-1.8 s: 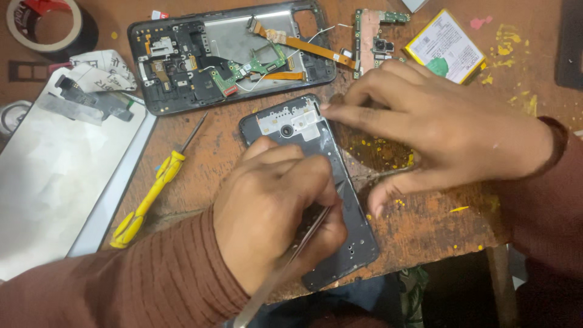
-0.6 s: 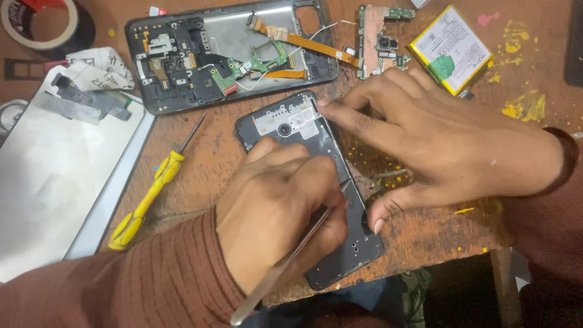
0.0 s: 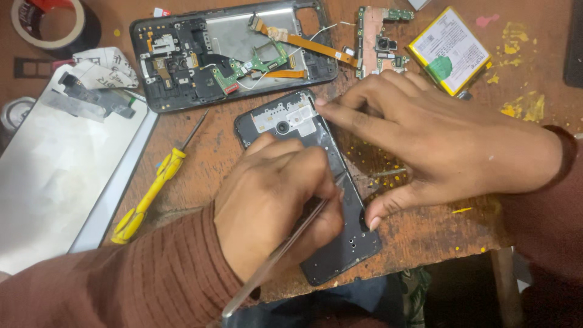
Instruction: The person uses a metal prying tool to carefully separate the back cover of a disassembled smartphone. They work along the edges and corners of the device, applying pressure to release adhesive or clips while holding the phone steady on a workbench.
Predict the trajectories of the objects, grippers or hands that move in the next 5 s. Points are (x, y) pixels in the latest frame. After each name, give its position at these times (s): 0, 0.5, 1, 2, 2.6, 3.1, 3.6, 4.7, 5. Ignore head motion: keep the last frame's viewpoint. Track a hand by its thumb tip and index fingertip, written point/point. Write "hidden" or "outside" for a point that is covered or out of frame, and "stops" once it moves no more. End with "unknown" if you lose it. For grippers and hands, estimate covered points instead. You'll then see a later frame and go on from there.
metal tweezers: (284, 248) (288, 253) (292, 251) (289, 251) (252, 255) (242, 247) (253, 248) (258, 258) (256, 260)
black phone back panel: (309, 187) (308, 187) (308, 186) (306, 186) (318, 191) (321, 196) (312, 192) stops
left hand: (331, 209)/(322, 197) (337, 215)/(324, 203) (338, 202)/(327, 190) (333, 208)/(323, 195) (322, 225)/(306, 220) (315, 240)/(290, 231) (313, 244)/(290, 234) (316, 248)/(298, 235) (315, 248)/(296, 236)
right hand: (376, 225)/(324, 108) (375, 227)/(321, 107) (369, 227)/(316, 107) (372, 224)/(320, 108) (372, 179)/(355, 172) (368, 182)/(355, 177) (361, 169)/(343, 159) (362, 152)/(352, 152) (370, 144)/(350, 142)

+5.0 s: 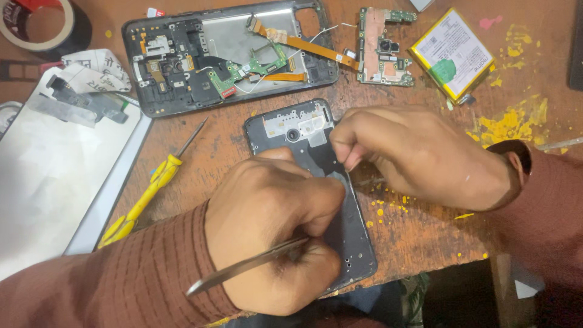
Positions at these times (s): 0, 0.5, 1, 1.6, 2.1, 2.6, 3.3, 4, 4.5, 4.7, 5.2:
metal tweezers: (253, 262) (253, 262) (254, 262) (255, 265) (255, 265) (256, 264) (257, 265) (269, 277) (295, 249) (297, 255) (293, 255)
black phone back panel: (311, 196) (312, 195) (311, 196) (310, 196) (310, 197) (311, 197) (311, 195) (312, 195) (326, 214) (324, 218) (323, 220)
left hand: (312, 251)/(294, 239) (311, 248)/(291, 239) (312, 252)/(294, 241) (310, 251)/(296, 241) (310, 254)/(301, 240) (313, 254)/(300, 239) (316, 252)/(303, 237) (315, 255)/(314, 244) (332, 212)/(320, 198) (335, 219)/(324, 206) (338, 219)/(328, 207)
right hand: (369, 148)/(349, 146) (380, 127)/(357, 129) (381, 104)/(376, 99) (440, 122)/(395, 113) (420, 168)/(366, 158) (384, 193)/(359, 179) (393, 141)/(399, 115) (368, 212)/(333, 125) (380, 218)/(323, 144) (378, 217)/(321, 106) (378, 223)/(319, 118)

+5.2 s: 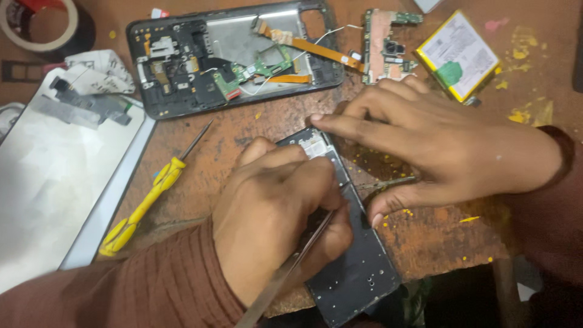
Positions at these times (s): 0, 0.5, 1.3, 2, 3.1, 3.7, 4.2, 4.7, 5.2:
metal tweezers: (294, 261) (295, 260) (311, 251) (306, 246) (293, 254) (292, 259) (296, 258) stops
left hand: (339, 224)/(329, 212) (339, 227)/(330, 218) (340, 231)/(333, 219) (335, 215)/(326, 203) (333, 216)/(323, 202) (333, 226)/(325, 212) (332, 216)/(324, 205) (334, 217)/(321, 202) (333, 218)/(319, 203)
right hand: (379, 227)/(318, 121) (378, 222)/(319, 124) (389, 256)/(317, 122) (383, 259)/(316, 124) stops

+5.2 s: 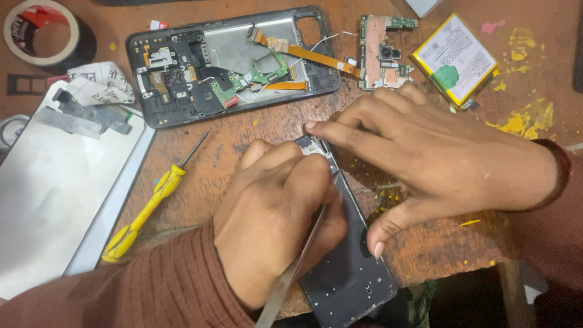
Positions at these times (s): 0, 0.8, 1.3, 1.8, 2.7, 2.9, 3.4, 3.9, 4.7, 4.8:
metal tweezers: (299, 258) (294, 258) (295, 260) (293, 265) (293, 266) (293, 269) (295, 268) (293, 269) (298, 268) (299, 269)
left hand: (335, 220)/(321, 205) (334, 216)/(322, 205) (335, 224)/(324, 211) (332, 225)/(325, 213) (336, 225)/(325, 212) (336, 227)/(326, 214) (336, 231)/(326, 215) (337, 228)/(329, 214) (330, 231)/(318, 219) (329, 230)/(319, 220)
right hand: (384, 258)/(323, 129) (380, 255)/(321, 128) (377, 256)/(319, 129) (376, 258)/(314, 127) (380, 255)/(318, 126) (381, 254)/(318, 126) (381, 255)/(319, 126) (382, 255)/(319, 126) (387, 246)/(356, 177) (382, 248)/(367, 182)

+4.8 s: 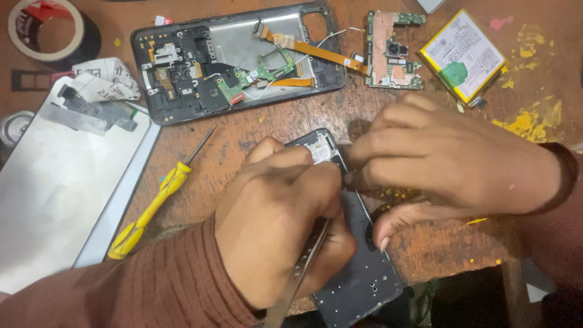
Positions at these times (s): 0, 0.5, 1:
right hand: (385, 248)/(371, 181) (375, 209)/(362, 185) (383, 179)/(369, 161)

